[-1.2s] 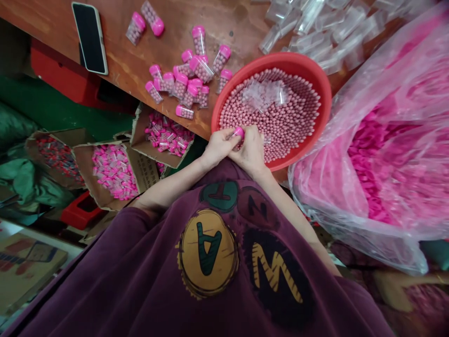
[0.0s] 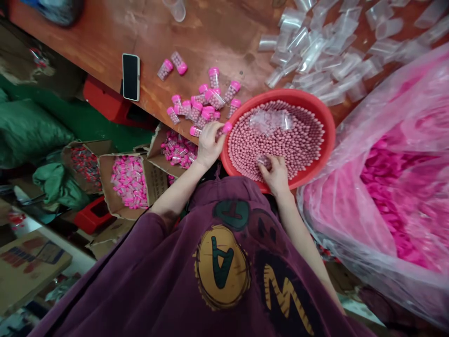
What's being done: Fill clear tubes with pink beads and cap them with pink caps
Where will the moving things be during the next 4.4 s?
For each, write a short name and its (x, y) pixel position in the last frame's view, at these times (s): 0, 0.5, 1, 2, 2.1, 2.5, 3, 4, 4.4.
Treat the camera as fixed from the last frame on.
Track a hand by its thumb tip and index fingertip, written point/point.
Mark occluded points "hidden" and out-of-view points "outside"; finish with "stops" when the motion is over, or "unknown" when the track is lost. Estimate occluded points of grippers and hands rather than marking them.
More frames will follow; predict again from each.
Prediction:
bead-filled clear tube with pink cap: (224, 131) (207, 115) stops
clear plastic tube: (263, 161) (268, 155) (274, 163) (282, 162) (276, 159) (296, 161) (284, 160) (263, 169) (267, 171)
pink plastic cap: hidden hidden hidden hidden (367, 168) (361, 164) (294, 161) (291, 164) (283, 162)
left hand: (226, 130)/(225, 128) (216, 118)/(211, 110) (260, 162)/(277, 154) (270, 164)/(275, 161) (267, 163)/(273, 157) (289, 169)/(294, 157) (289, 162)/(293, 155) (276, 151)/(269, 164) (279, 157)/(276, 166)
right hand: (258, 164)/(262, 157) (261, 158)/(265, 152) (273, 154)/(265, 166) (363, 155)/(357, 156) (357, 162)/(358, 161) (342, 172)/(349, 159) (306, 159)/(296, 149) (290, 168)/(285, 161) (285, 165)/(279, 157)

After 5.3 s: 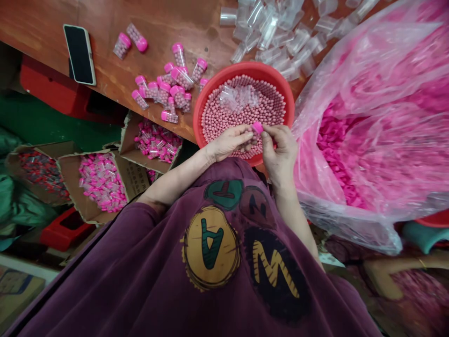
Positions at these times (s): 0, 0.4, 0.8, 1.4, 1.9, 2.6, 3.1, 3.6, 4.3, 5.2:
clear plastic tube: (250, 136) (250, 143) (252, 143) (247, 145) (234, 142) (179, 82) (153, 59) stops
pink plastic cap: (257, 127) (254, 136) (257, 136) (248, 139) (235, 136) (178, 74) (160, 53) stops
clear plastic tube: hidden hidden hidden hidden hidden (236, 107) (235, 133) (244, 135) (262, 132) (231, 137)
pink plastic cap: hidden hidden hidden hidden hidden hidden hidden hidden (299, 140) (243, 140)
left hand: (259, 131)/(256, 135) (264, 135)/(255, 142) (262, 140)/(256, 141) (257, 139)/(248, 146) (242, 136)/(238, 140) (192, 95)/(187, 83) (234, 135)/(239, 124) (241, 139)/(242, 141) (266, 131)/(272, 122) (242, 109)/(239, 140)
right hand: (263, 133)/(255, 127) (257, 143)/(248, 140) (246, 146)/(250, 127) (232, 153)/(242, 134) (225, 143)/(230, 135) (234, 106)/(238, 110) (232, 126)/(232, 133) unknown

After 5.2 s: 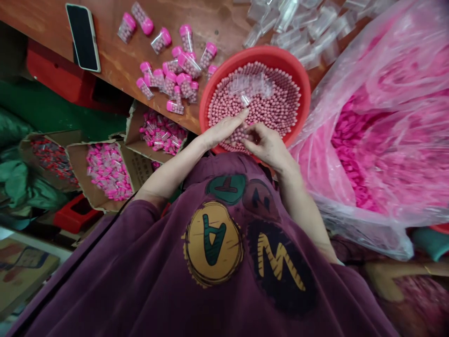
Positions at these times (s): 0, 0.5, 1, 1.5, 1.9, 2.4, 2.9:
clear plastic tube: (239, 131) (233, 130) (231, 129) (244, 120) (247, 120) (250, 127) (251, 124)
pink plastic cap: (251, 134) (252, 132) (258, 120) (264, 119) (260, 119) (255, 119) (255, 116)
left hand: (253, 100)/(247, 134) (245, 110)/(242, 123) (239, 115)/(238, 120) (256, 118)/(248, 116) (254, 124)/(252, 118) (261, 122)/(260, 125) (268, 114)/(257, 123)
right hand: (237, 141)/(242, 137) (261, 125)/(264, 128) (247, 124)/(254, 127) (259, 118)/(258, 117) (259, 121)/(257, 116) (261, 119)/(258, 121) (257, 122)/(252, 121)

